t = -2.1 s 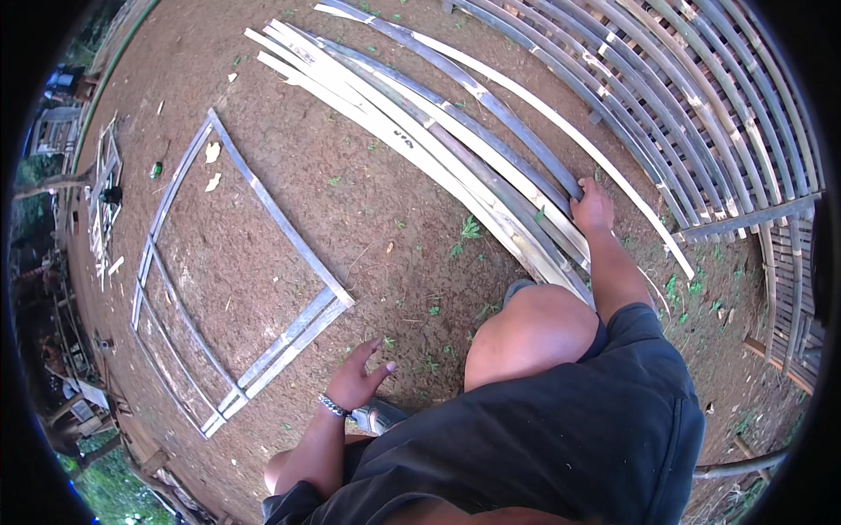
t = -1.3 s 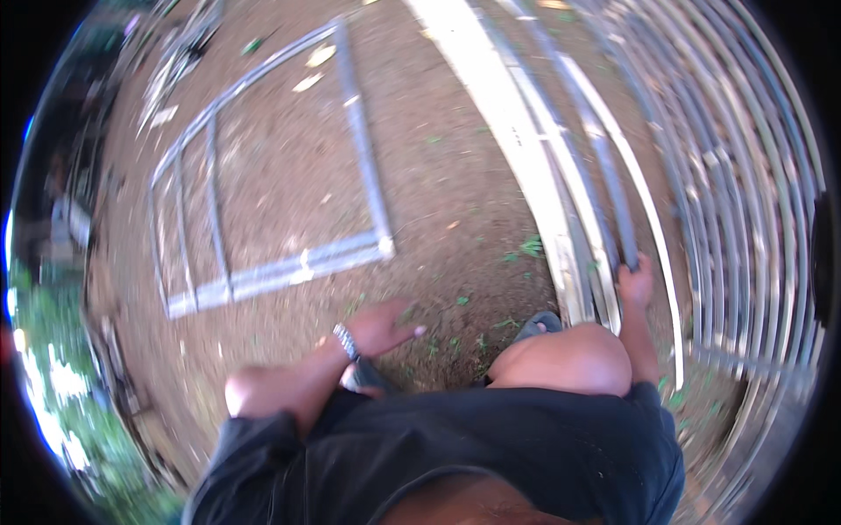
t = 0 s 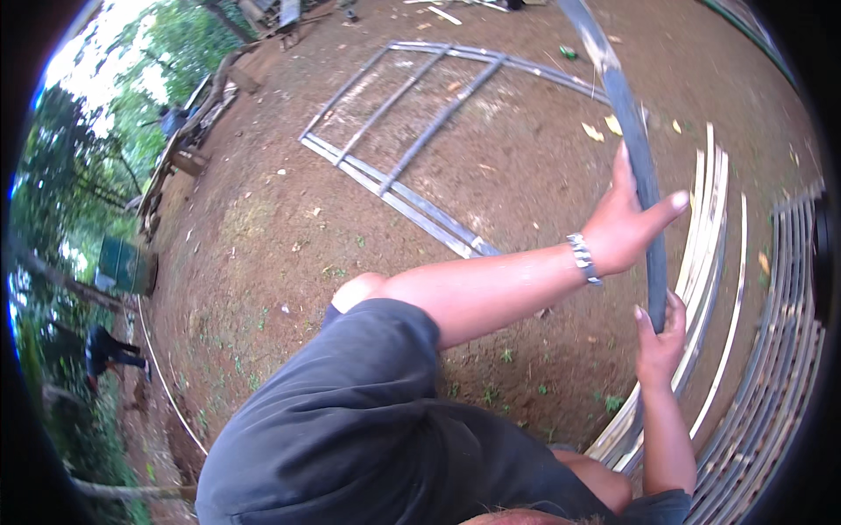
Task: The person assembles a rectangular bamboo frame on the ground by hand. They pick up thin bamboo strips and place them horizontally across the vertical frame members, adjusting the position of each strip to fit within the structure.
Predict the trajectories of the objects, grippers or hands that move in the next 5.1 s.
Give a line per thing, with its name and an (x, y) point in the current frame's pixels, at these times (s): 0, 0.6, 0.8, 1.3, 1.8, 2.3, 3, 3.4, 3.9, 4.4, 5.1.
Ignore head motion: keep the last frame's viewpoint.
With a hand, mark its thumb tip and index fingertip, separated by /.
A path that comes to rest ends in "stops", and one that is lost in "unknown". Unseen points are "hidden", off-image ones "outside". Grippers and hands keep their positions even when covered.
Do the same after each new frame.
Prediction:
grey bamboo strip with pale underside: (633, 138) outside (503, 114) (498, 209) (524, 239) (542, 252) (556, 262) (519, 257) (525, 254) (507, 230) (476, 206)
left hand: (674, 205)/(621, 144) (492, 51)/outside (455, 134)/(478, 92) (470, 204)/(496, 194) (512, 246)/(533, 241) (473, 208)/(459, 183) (463, 204)/(449, 192) (482, 227)/(479, 201) (499, 251)/(512, 233) (477, 218)/(485, 201) (506, 239)/(519, 218)
right hand: (638, 310)/(663, 288) (726, 209)/(769, 149) (731, 184)/(753, 115) (633, 344)/(652, 309) (632, 385)/(643, 371) (642, 410)/(651, 402) (640, 447)/(649, 438) (638, 414)/(646, 406) (640, 390)/(647, 380) (620, 340)/(628, 321) (551, 273)/(557, 255)

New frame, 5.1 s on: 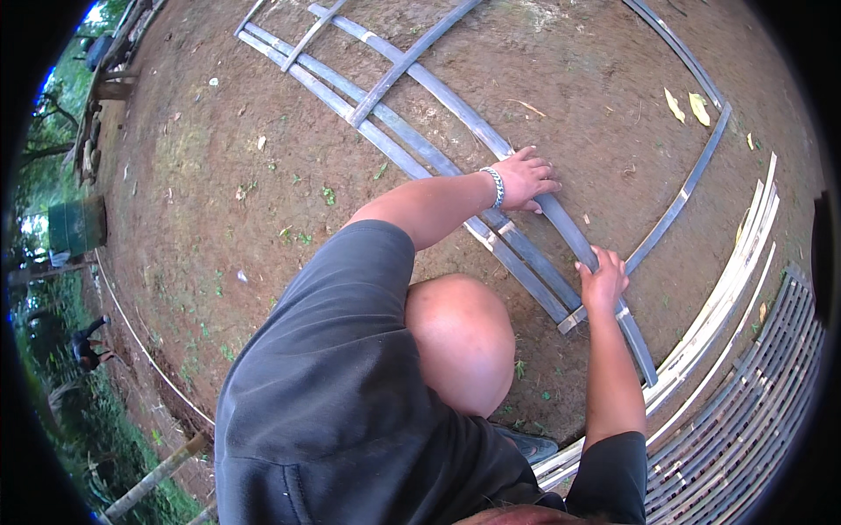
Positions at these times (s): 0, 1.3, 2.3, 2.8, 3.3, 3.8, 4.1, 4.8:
grey bamboo strip with pale underside: (497, 147) (486, 135) (489, 145) (511, 170) (544, 225) (562, 259) (558, 253) (613, 284)
left hand: (536, 211)/(558, 186) (512, 177)/(526, 159) (483, 153)/(492, 131) (495, 169)/(504, 149) (525, 221)/(537, 201) (536, 269)/(564, 240) (530, 253)/(560, 221) (601, 282)/(626, 276)
right hand: (581, 269)/(594, 248) (630, 337)/(644, 321) (619, 320)/(634, 307) (624, 336)/(638, 319) (608, 328)/(615, 311) (626, 370)/(633, 355) (637, 403)/(646, 391) (641, 480)/(653, 475)

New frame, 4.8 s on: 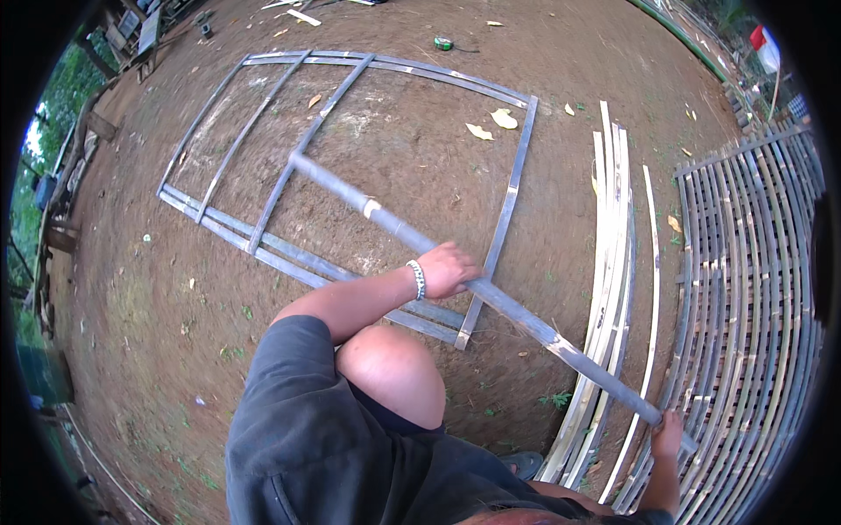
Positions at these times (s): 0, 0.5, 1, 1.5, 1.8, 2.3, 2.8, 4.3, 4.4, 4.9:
grey bamboo strip with pale underside: (486, 290) (481, 226) (493, 239) (506, 243) (503, 245) (503, 271) (517, 291) (664, 426) (662, 425) (641, 300)
left hand: (462, 289)/(480, 274) (482, 227)/(485, 226) (488, 244)/(508, 236) (500, 250)/(503, 233) (497, 248)/(495, 227) (484, 236)/(475, 220) (472, 251)/(478, 223) (557, 327)/(572, 312) (533, 349)/(544, 331) (517, 394)/(523, 377)
right hand: (657, 430)/(665, 417) (622, 449)/(632, 440) (596, 469)/(605, 463) (602, 464)/(605, 459) (605, 465)/(604, 462) (615, 466)/(613, 464) (612, 473)/(614, 469) (594, 467)/(594, 475) (591, 467)/(593, 474) (572, 441)/(582, 437)

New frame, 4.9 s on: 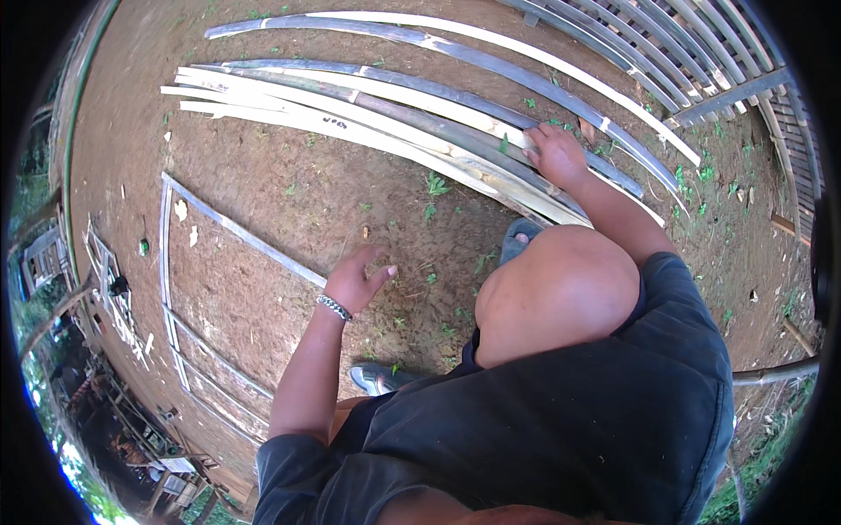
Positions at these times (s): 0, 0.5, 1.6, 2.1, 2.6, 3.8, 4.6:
blue-grey bamboo strip: (440, 108) (447, 95) (414, 7) (260, 174) (283, 240) (313, 276) (297, 307)
left hand: (393, 270)/(382, 250) (375, 290)/(365, 271) (295, 290)/(284, 271) (279, 317)/(269, 304) (241, 335)/(235, 329) (300, 315)/(291, 302) (290, 343)/(279, 332)
right hand: (528, 155)/(529, 136) (545, 135)/(534, 123) (614, 135)/(615, 101) (510, 119)/(478, 85) (462, 153)/(420, 131) (439, 104)/(408, 97) (353, 167)/(333, 164)

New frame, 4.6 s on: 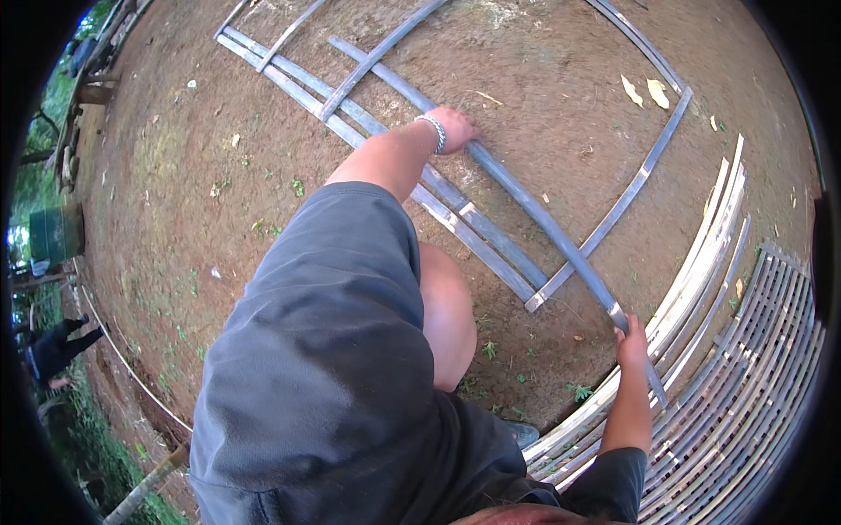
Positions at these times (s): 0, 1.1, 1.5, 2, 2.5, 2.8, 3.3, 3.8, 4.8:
blue-grey bamboo strip: (493, 167) (435, 115) (408, 103) (382, 103) (384, 108) (382, 106) (383, 112) (389, 113) (395, 113)
left hand: (459, 149)/(473, 134) (454, 149)/(472, 134) (423, 130)/(438, 113) (385, 117)/(397, 99) (365, 113)/(376, 95) (366, 112)/(376, 96) (384, 124)/(389, 104) (388, 125)/(389, 106) (399, 130)/(402, 114)
right hand: (619, 332)/(628, 315) (577, 262)/(601, 240) (591, 284)/(610, 268) (567, 264)/(582, 248) (545, 259)/(561, 246) (531, 260)/(547, 246) (541, 265)/(554, 252) (542, 268)/(554, 255) (551, 275)/(561, 255)

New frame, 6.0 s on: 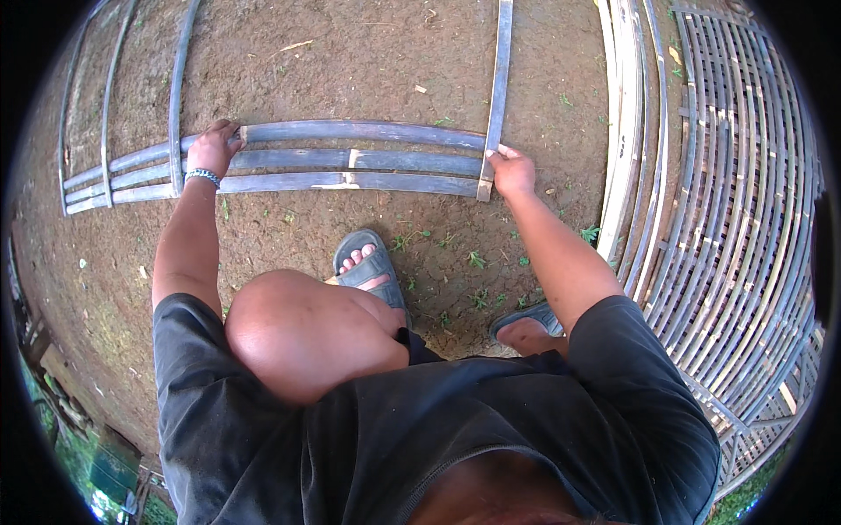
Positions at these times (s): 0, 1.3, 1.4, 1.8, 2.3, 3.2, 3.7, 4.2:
blue-grey bamboo strip: (233, 134) (241, 132) (242, 131) (240, 130) (241, 135) (240, 132) (243, 134) (259, 124)
short grey bamboo crosspiece: (502, 52) (510, 25) stops
left hand: (238, 144)/(232, 127) (248, 143)/(246, 124) (249, 142)/(247, 124) (247, 142)/(247, 123) (246, 142)/(246, 124) (247, 142)/(246, 124) (266, 140)/(246, 119) (284, 130)/(264, 106)
right hand: (485, 151)/(491, 149) (498, 147)/(501, 144) (499, 147)/(502, 145) (495, 147)/(502, 139) (495, 148)/(497, 144) (496, 146)/(500, 144) (493, 163)/(507, 143) (626, 237)/(623, 214)

